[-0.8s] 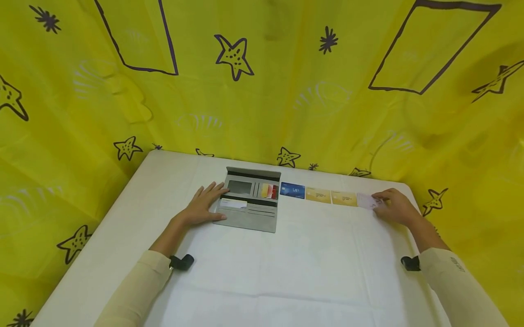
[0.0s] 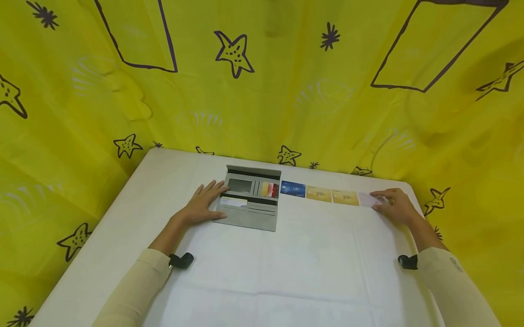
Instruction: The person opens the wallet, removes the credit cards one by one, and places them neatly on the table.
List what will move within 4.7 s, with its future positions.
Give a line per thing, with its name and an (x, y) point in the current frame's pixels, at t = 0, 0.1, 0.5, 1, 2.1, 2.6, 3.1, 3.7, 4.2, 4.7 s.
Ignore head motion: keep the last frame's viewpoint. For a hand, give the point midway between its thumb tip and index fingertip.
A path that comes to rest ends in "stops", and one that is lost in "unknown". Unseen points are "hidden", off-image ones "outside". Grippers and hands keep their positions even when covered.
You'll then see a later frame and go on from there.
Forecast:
right hand: (377, 200) (377, 200) (377, 200) (373, 197) (336, 201) (311, 207) (297, 210) (277, 208) (262, 207) (256, 205)

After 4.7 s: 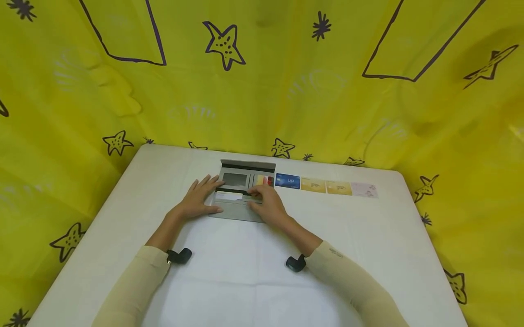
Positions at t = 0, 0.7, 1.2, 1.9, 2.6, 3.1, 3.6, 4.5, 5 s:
right hand: (251, 198) (237, 199) (236, 201) (236, 199) (239, 192) (239, 189) (239, 186) (236, 191) (238, 191)

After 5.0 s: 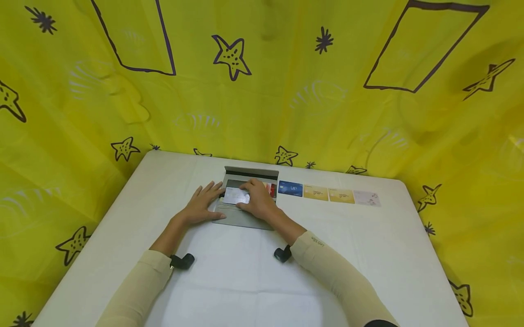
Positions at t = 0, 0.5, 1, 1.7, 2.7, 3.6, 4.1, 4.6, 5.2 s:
silvery white card: (237, 195) (241, 195) (248, 197) (257, 197) (272, 199) (283, 200) (289, 201) stops
right hand: (241, 197) (247, 197) (253, 198) (262, 199) (276, 200) (288, 202) (293, 203) stops

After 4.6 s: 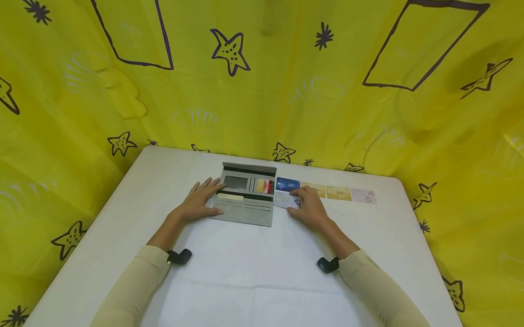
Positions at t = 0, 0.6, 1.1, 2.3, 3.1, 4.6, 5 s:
right hand: (293, 202) (293, 202) (292, 202) (293, 200) (281, 198) (246, 200) (244, 199)

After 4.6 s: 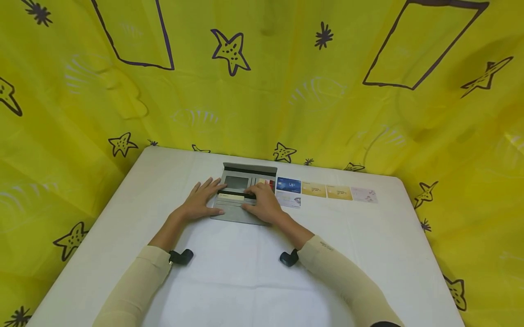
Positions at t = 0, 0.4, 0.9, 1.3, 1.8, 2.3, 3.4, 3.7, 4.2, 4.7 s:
right hand: (246, 200) (244, 199) (244, 200) (245, 197) (246, 196) (246, 192) (245, 188) (237, 190) stops

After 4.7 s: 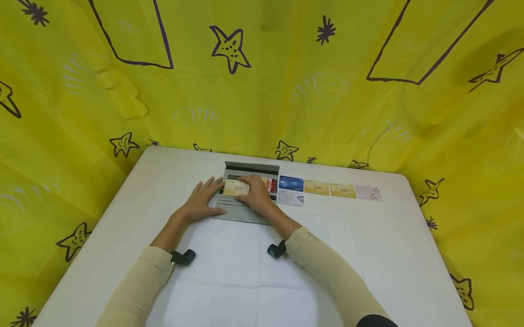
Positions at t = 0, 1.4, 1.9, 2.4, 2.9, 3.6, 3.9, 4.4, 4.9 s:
yellow card: (237, 188) (256, 186) (265, 183) (279, 177) (289, 177) (297, 177) (302, 184) (311, 187) (317, 190)
right hand: (240, 188) (260, 186) (270, 183) (283, 177) (292, 178) (301, 178) (307, 184) (316, 187) (322, 191)

